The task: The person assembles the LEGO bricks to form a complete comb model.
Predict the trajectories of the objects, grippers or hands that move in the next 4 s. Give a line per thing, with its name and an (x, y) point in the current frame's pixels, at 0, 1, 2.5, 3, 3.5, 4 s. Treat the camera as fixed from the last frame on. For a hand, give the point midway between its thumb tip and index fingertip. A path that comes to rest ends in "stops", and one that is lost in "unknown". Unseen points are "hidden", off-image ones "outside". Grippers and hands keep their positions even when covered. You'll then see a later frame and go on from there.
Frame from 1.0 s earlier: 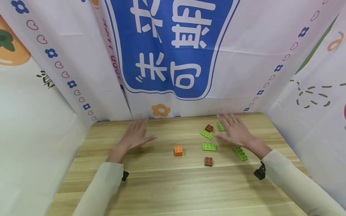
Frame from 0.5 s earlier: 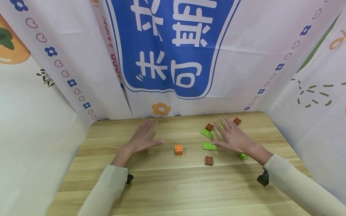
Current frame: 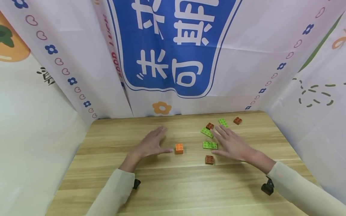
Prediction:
brown square brick: (209, 160) (209, 160) (207, 157) (201, 153) (195, 148) (189, 146)
left hand: (166, 139) (173, 149) stops
right hand: (207, 140) (204, 158) (200, 157) (194, 153) (189, 149) (183, 146)

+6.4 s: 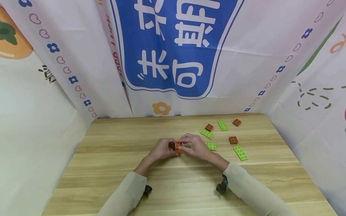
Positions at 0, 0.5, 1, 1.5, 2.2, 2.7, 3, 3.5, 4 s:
right hand: (173, 145) (173, 145) (173, 145) (174, 144) (186, 142) (193, 144) (198, 145) (201, 146) (201, 146)

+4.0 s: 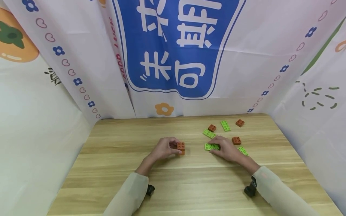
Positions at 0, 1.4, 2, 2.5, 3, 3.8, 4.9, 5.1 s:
lime green 2x4 plate: (212, 147) (207, 144) (198, 143) (191, 143) (187, 143) (185, 144) stops
right hand: (203, 147) (198, 145) (190, 144) (183, 144) (179, 144) (176, 145) stops

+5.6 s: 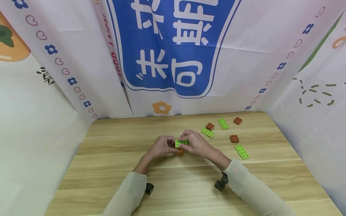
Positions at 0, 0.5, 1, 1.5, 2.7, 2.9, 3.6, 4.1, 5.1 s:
right hand: (173, 143) (173, 143) (180, 138) (192, 135) (222, 134) (224, 135) (228, 139) (228, 139) (223, 135)

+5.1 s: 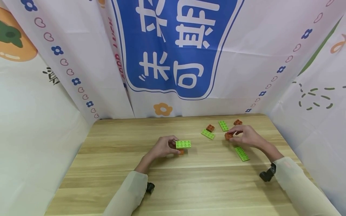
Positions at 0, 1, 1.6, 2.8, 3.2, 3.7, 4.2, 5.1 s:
brown square brick: (229, 136) (215, 136) (207, 135) (191, 138) (187, 139) (183, 140) (180, 141) (180, 142)
right hand: (223, 137) (209, 136) (201, 136) (185, 139) (181, 140) (177, 142) (174, 143) (173, 143)

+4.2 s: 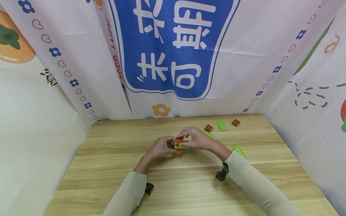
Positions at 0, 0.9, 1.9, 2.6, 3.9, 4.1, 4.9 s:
right hand: (173, 143) (172, 143) (172, 143) (175, 140) (193, 132) (195, 132) (200, 133)

